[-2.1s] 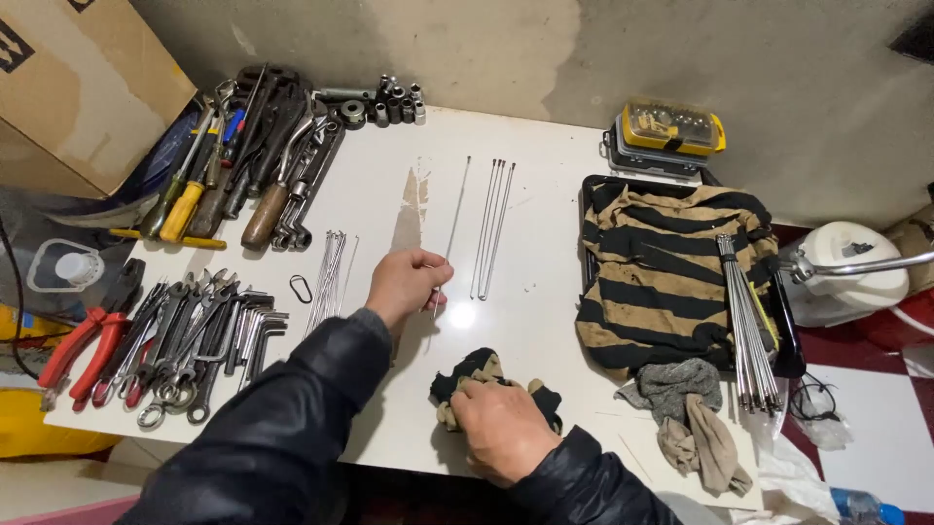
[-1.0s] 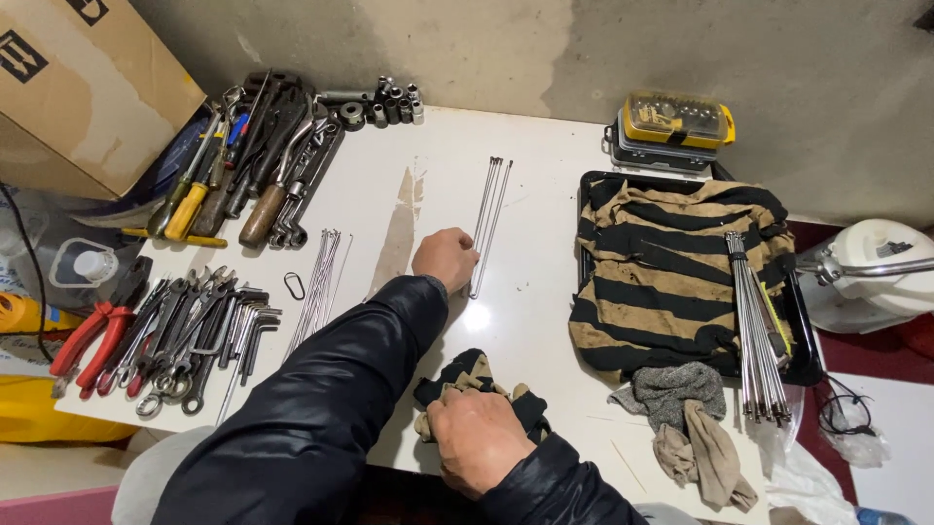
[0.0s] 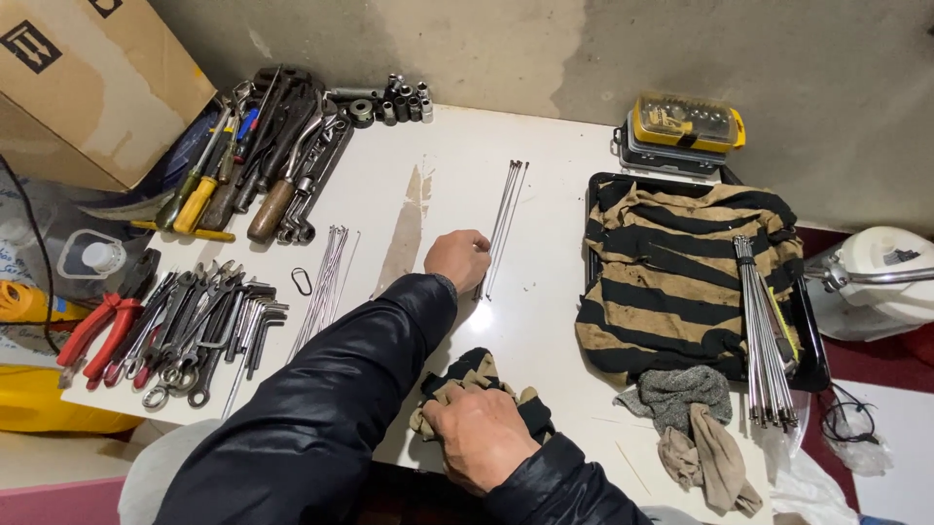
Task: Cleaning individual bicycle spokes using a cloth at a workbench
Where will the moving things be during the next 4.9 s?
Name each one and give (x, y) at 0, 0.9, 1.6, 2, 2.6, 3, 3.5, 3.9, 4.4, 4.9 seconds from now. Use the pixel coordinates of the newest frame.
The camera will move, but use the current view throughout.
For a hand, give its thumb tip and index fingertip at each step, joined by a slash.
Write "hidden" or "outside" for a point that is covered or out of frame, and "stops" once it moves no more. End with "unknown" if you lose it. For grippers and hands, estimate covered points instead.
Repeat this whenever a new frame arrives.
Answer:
black and tan striped rag: (476, 381) (477, 382) (454, 384) (464, 387) (473, 408) (494, 386) (470, 397) (482, 386) (545, 335) (491, 358)
steel bicycle spoke: (343, 289) (343, 289) (343, 289) (343, 289) (356, 312) (361, 306) (483, 282) (532, 295) (529, 345) (523, 320)
left hand: (477, 256)/(488, 251) (475, 269)/(470, 257) (311, 319)/(293, 318) (323, 361)/(292, 358) (322, 353)/(314, 360) (331, 345)/(332, 352) (436, 352)/(446, 357) (458, 375)/(471, 375) (463, 409)/(456, 410) (460, 385)/(474, 374)
right hand: (456, 443)/(440, 422) (463, 433)/(454, 424) (462, 422)/(442, 405) (493, 431)/(471, 407) (465, 369)/(465, 346) (502, 331)/(502, 319) (469, 334)/(465, 321) (495, 323)/(495, 325) (586, 275)/(585, 297) (503, 302)/(488, 310)

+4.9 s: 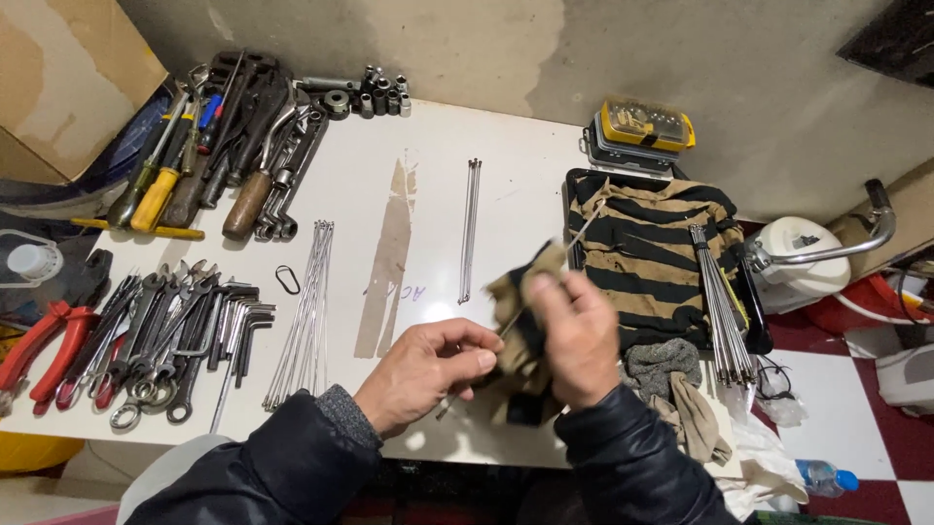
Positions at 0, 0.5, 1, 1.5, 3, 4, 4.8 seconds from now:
black and tan striped rag: (522, 335) (509, 352) (584, 313) (512, 360) (521, 351) (506, 374) (503, 366)
steel bicycle spoke: (528, 303) (527, 293) (549, 331) (528, 289) (528, 298) (511, 303) (514, 301)
left hand: (492, 363)/(503, 353) (489, 351)/(495, 345) (501, 384)/(514, 391) (489, 352)/(490, 351) (485, 352)/(483, 357) (479, 362)/(475, 362) (480, 351)/(491, 360)
right hand: (533, 281)/(514, 290) (518, 307)/(512, 315) (619, 249)/(601, 243) (513, 312)/(523, 328) (524, 308)/(521, 306) (498, 334)/(515, 348) (503, 330)/(501, 334)

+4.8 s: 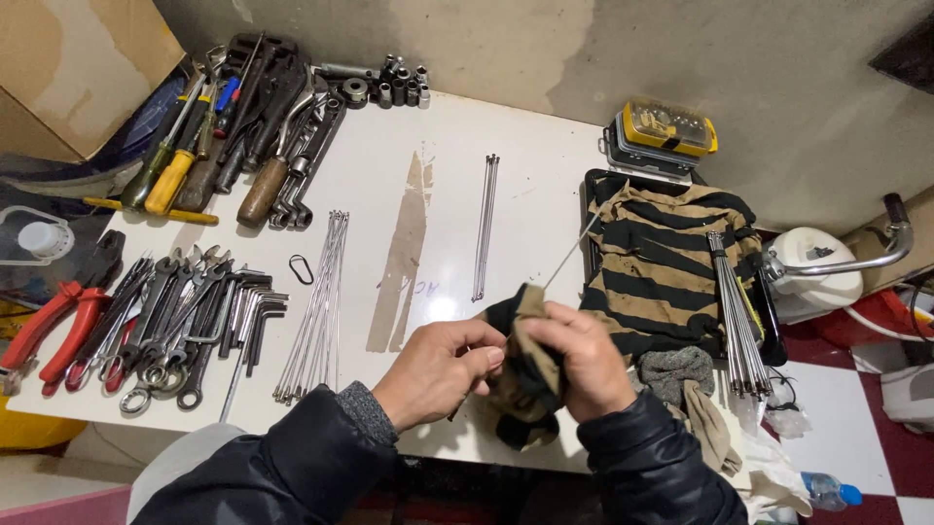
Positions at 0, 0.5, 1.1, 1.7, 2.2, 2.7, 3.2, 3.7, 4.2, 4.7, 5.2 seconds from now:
black and tan striped rag: (522, 367) (580, 326) (580, 323) (538, 359) (590, 328) (557, 347) (589, 329) (587, 326) (570, 337) (599, 325) (544, 352)
steel bicycle spoke: (533, 302) (561, 319) (559, 345) (544, 315) (561, 342) (551, 326) (565, 341) (562, 348) (554, 337) (565, 351) (551, 316)
left hand: (501, 351)/(512, 361) (511, 382)/(513, 388) (523, 393)/(527, 401) (517, 374)/(503, 372) (516, 405)/(519, 410) (516, 391)/(514, 386) (513, 402)/(514, 407) (520, 414)/(510, 412) (519, 403)/(510, 401) (522, 413)/(517, 412) (523, 392)/(515, 388)
right hand: (524, 331)/(522, 335) (613, 274)/(606, 269) (627, 273)/(624, 269) (555, 309)/(543, 299) (632, 275)/(634, 268) (578, 295)/(558, 281) (634, 275)/(633, 267) (629, 276)/(622, 268) (597, 290)/(594, 283) (645, 274)/(635, 258) (559, 306)/(551, 295)

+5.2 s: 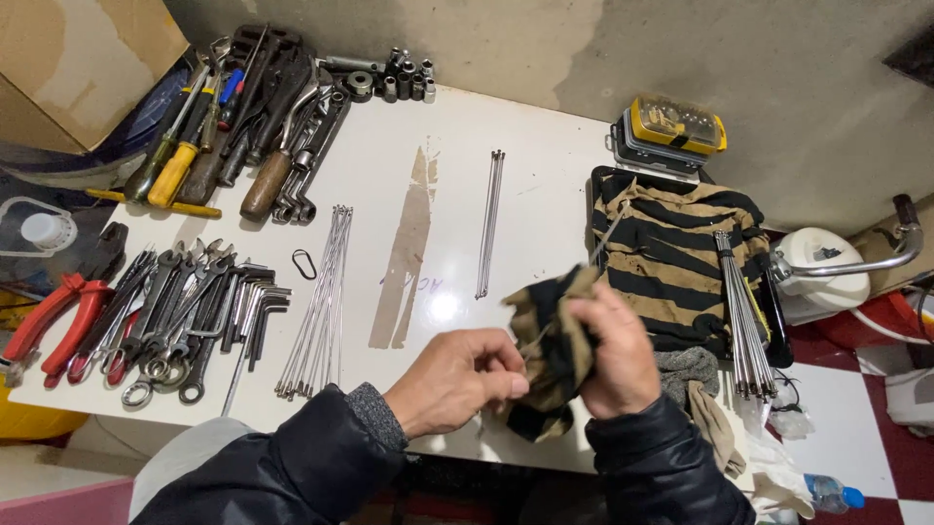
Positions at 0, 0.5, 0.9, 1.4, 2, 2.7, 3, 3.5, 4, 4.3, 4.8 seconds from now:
black and tan striped rag: (547, 350) (565, 343) (565, 347) (574, 336) (595, 321) (561, 337) (596, 324) (520, 367) (602, 318) (546, 348) (590, 321)
steel bicycle spoke: (555, 314) (557, 328) (557, 323) (564, 319) (566, 344) (555, 321) (566, 338) (546, 292) (570, 338) (554, 311) (564, 340)
left hand: (526, 389)/(518, 385) (523, 385)/(532, 387) (519, 379)/(536, 386) (522, 384)/(515, 382) (522, 388)/(531, 402) (523, 381)/(525, 387) (521, 387)/(522, 399) (508, 364)/(501, 361) (517, 390)/(520, 407) (513, 376)/(507, 377) (523, 396)/(529, 405)
right hand: (563, 304)/(555, 292) (578, 301)/(569, 285) (583, 299)/(578, 286) (605, 287)/(583, 269) (635, 273)/(640, 268) (580, 294)/(574, 275) (631, 276)/(630, 256) (531, 329)/(528, 327) (642, 271)/(643, 261) (564, 310)/(562, 295) (626, 271)/(605, 255)

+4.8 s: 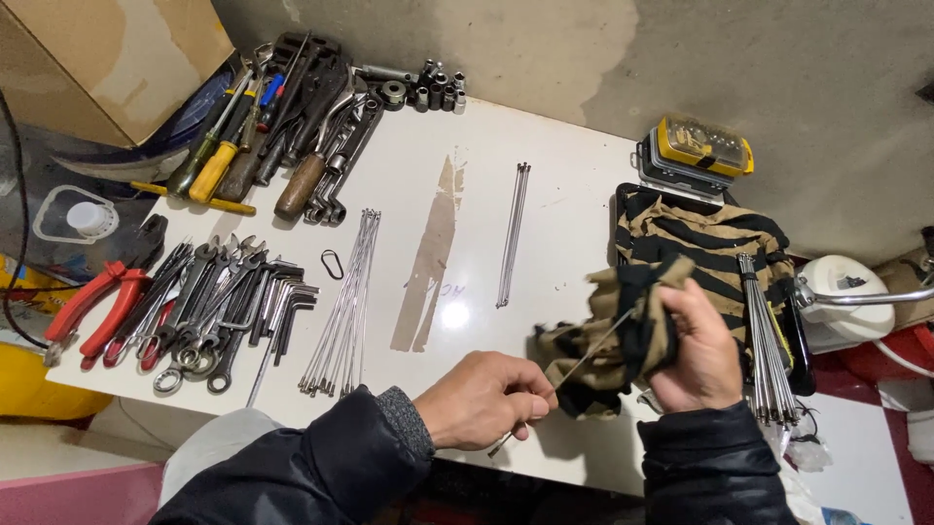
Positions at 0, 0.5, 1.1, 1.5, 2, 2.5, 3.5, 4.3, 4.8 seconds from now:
black and tan striped rag: (616, 335) (564, 364) (632, 328) (552, 374) (622, 319) (577, 341) (624, 329) (607, 335) (599, 340)
steel bicycle spoke: (590, 353) (581, 320) (595, 349) (577, 311) (604, 360) (581, 337) (597, 371) (596, 354) (588, 347)
left hand: (546, 405)/(552, 415) (543, 385)/(531, 382) (545, 414)/(533, 410) (538, 382)/(532, 378) (552, 425)/(551, 425) (554, 396)/(551, 395) (559, 436)/(545, 426) (557, 408)/(561, 415) (554, 399)/(553, 405)
right hand: (656, 288)/(634, 271) (581, 325)/(587, 329) (673, 288)/(663, 267) (567, 339)/(566, 338) (686, 287)/(671, 268) (611, 311)/(597, 305) (689, 284)/(653, 274) (653, 297)/(626, 284) (635, 303)/(617, 291)

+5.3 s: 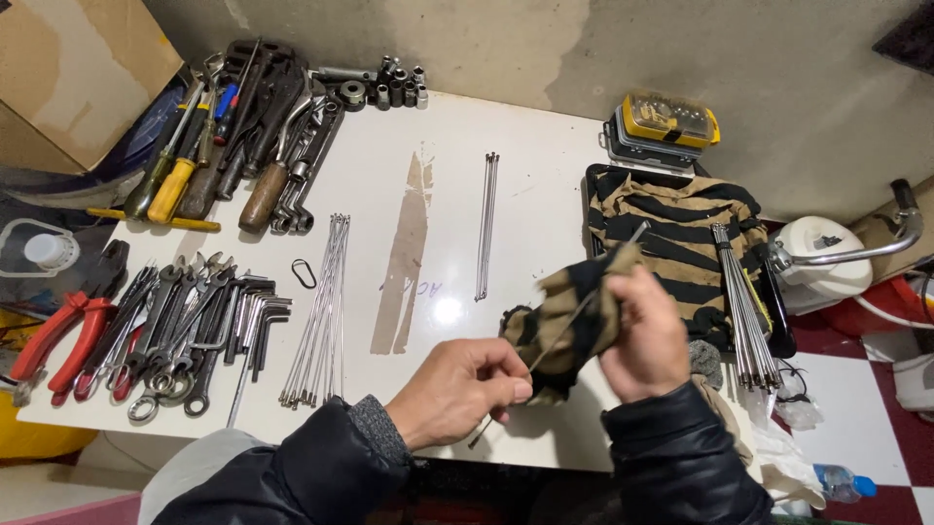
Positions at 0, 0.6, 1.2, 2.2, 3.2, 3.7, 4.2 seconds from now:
black and tan striped rag: (569, 321) (572, 326) (606, 311) (595, 314) (594, 319) (554, 344) (546, 345)
steel bicycle spoke: (560, 334) (572, 316) (588, 338) (579, 333) (581, 323) (566, 314) (561, 311)
left hand: (531, 391)/(525, 395) (523, 388)/(519, 387) (525, 403)/(535, 411) (524, 396)/(528, 408) (517, 380)/(530, 390) (519, 381)/(527, 387) (517, 381)/(506, 382)
right hand: (609, 278)/(584, 271) (600, 288)/(580, 277) (664, 263)/(652, 256) (643, 270)/(618, 256) (641, 272)/(613, 270) (581, 305)/(571, 296) (566, 315)/(570, 314)

